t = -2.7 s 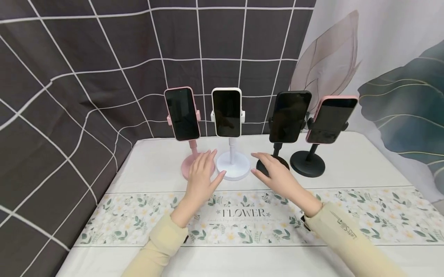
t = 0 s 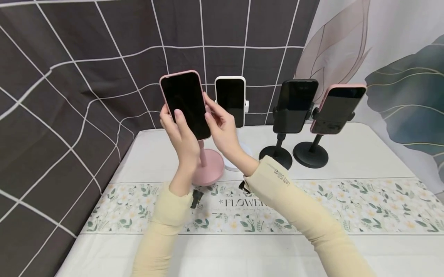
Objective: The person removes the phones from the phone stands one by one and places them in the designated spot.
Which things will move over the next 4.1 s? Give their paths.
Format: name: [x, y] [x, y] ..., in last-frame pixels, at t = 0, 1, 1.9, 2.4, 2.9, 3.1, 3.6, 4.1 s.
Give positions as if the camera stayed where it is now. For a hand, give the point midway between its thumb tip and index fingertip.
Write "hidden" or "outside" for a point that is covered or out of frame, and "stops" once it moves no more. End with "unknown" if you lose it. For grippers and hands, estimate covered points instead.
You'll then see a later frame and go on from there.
phone in pink case: [186, 106] [239, 128] [259, 132] stops
pink phone stand: [201, 145] [241, 162] [256, 167] stops
left hand: [177, 104] [228, 125] [247, 129] [240, 132] [246, 137] [245, 137] [243, 140] [242, 141]
right hand: [207, 104] [261, 128] [279, 134] [284, 123] [257, 106] [244, 105] stops

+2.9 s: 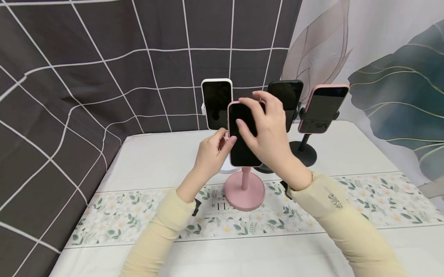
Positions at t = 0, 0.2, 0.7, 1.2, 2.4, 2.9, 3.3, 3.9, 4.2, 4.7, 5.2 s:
phone in pink case: [245, 135] [245, 135] [245, 135] [245, 135] [244, 138] [244, 139] [244, 139] [245, 141] [244, 141] [245, 142] [248, 146]
left hand: [235, 140] [234, 139] [232, 142] [231, 144] [227, 147] [229, 145] [227, 145] [228, 143] [231, 142] [233, 143] [233, 145]
right hand: [244, 108] [231, 108] [229, 109] [230, 109] [224, 111] [226, 112] [228, 114] [230, 120] [231, 120] [231, 122] [235, 125]

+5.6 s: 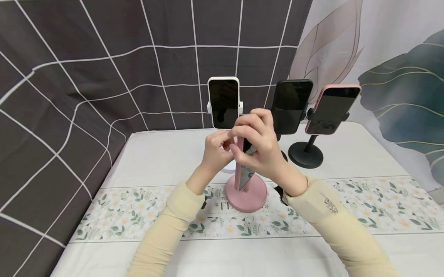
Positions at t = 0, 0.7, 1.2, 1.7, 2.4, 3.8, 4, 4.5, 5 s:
phone in pink case: [248, 158] [258, 176] [273, 182] [287, 198] [309, 204] stops
right hand: [235, 136] [246, 160] [260, 160] [270, 177] [296, 180] [291, 185] [291, 186] stops

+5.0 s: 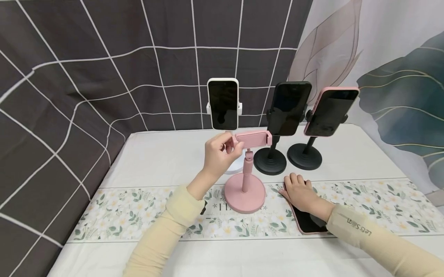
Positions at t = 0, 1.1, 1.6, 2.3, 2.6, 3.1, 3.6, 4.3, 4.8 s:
pink phone stand: [248, 167] [229, 163] [191, 138] [187, 135] stops
left hand: [240, 145] [224, 135] [181, 103] [177, 104] [174, 108] [173, 104] [217, 101] [224, 101] [225, 100]
right hand: [288, 189] [251, 194] [253, 198] [256, 200] [256, 195] [256, 164] [251, 121] [239, 104] [241, 105]

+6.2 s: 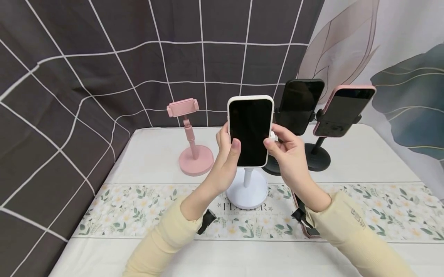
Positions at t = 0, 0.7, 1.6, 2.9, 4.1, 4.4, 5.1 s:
phone in white case: [250, 132] [249, 134] [248, 135] [247, 136] [251, 143] [270, 136] [266, 143]
white phone stand: [248, 168] [248, 168] [248, 169] [249, 169] [246, 168] [240, 161] [240, 157]
left hand: [235, 128] [239, 132] [230, 142] [234, 146] [231, 143] [225, 139] [224, 138]
right hand: [268, 133] [266, 136] [266, 108] [234, 114] [237, 123] [253, 117] [254, 121]

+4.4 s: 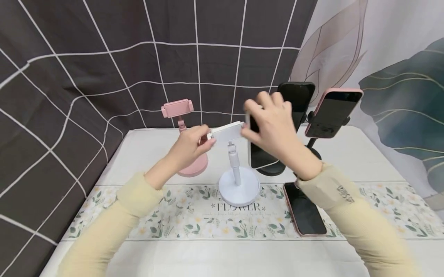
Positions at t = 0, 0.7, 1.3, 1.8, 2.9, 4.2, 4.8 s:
phone in white case: [263, 137] [260, 144] [265, 151] [275, 159] [282, 192] [318, 184] [342, 194]
white phone stand: [234, 161] [234, 157] [235, 157] [236, 155] [232, 149] [229, 134] [230, 134]
left hand: [219, 140] [218, 139] [223, 136] [222, 132] [240, 149] [230, 140] [233, 152]
right hand: [247, 118] [248, 122] [254, 132] [268, 139] [278, 173] [318, 158] [326, 168]

